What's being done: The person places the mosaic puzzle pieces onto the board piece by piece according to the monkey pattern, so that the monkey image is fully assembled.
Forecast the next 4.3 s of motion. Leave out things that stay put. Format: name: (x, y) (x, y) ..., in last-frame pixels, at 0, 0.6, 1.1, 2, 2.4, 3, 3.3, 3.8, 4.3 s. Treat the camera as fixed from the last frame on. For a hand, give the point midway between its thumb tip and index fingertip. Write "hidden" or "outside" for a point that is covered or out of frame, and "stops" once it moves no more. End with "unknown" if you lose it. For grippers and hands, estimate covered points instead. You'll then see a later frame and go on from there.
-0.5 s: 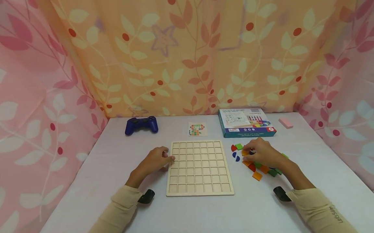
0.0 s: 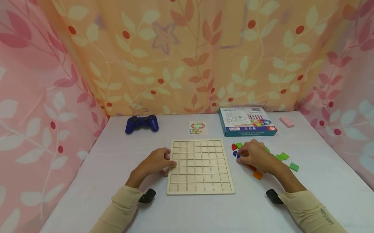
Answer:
blue semicircle tile: (238, 157) (230, 154) (219, 153) stops
right hand: (236, 160) (228, 156) (217, 156) (226, 150) (240, 149) (243, 152) stops

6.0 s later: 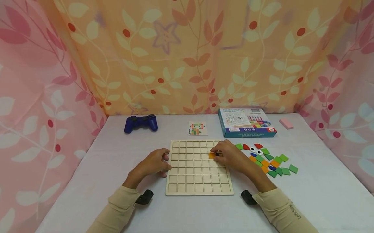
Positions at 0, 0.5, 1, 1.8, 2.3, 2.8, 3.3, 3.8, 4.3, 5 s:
red quarter-circle tile: (258, 146) (258, 146) (258, 146) (258, 146) (257, 145) (258, 144) (248, 140) (235, 145) (225, 147) (211, 148)
right hand: (211, 157) (221, 150) (244, 142) (258, 144) (255, 145) (254, 147) (244, 143) (231, 147) (221, 150) (208, 149)

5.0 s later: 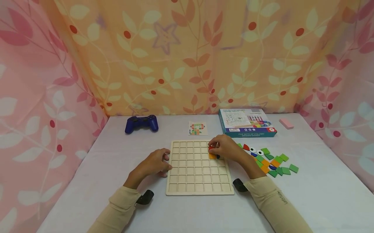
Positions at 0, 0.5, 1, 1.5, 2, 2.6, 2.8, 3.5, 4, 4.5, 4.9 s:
red quarter-circle tile: (246, 148) (246, 148) (246, 148) (246, 148) (246, 148) (246, 148) (247, 147) (240, 150) (225, 155) (215, 159) (213, 161)
right hand: (208, 149) (210, 148) (224, 145) (235, 147) (238, 148) (244, 149) (244, 150) (237, 154) (223, 158) (212, 163) (211, 164)

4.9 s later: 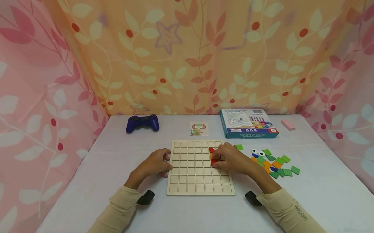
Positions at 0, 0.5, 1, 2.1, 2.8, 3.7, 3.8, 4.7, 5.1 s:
green square tile: (261, 160) (261, 160) (261, 160) (261, 160) (258, 157) (259, 156) (259, 155) (255, 152) (240, 151)
right hand: (212, 165) (214, 163) (233, 152) (262, 158) (257, 159) (259, 157) (259, 157) (254, 155) (239, 154)

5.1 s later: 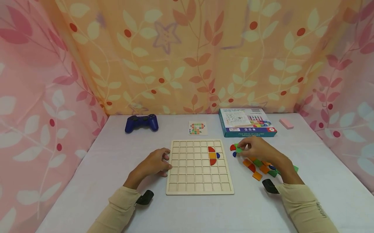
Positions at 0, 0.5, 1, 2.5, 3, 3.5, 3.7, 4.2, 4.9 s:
green square tile: (239, 150) (222, 152) (210, 156) (206, 163) stops
round white eye tile: (251, 148) (251, 148) (251, 148) (251, 148) (251, 148) (251, 148) (250, 147) (243, 144) (219, 150)
right hand: (238, 153) (221, 154) (210, 158) (227, 149) (246, 147) (249, 148) (248, 148) (241, 146) (217, 152)

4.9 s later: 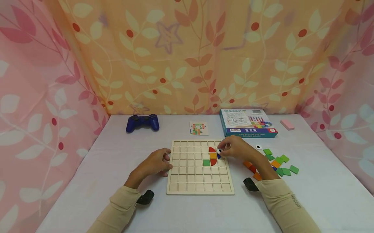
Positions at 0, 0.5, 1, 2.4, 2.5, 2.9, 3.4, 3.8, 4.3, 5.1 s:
round white eye tile: (220, 150) (207, 155) stops
lime green square tile: (239, 147) (239, 147) (239, 147) (239, 147) (239, 147) (239, 148) (236, 146) (228, 146) (215, 146) (205, 148)
right hand: (218, 153) (205, 157) (203, 158) (237, 148) (237, 148) (238, 149) (235, 148) (226, 148) (214, 148) (204, 150)

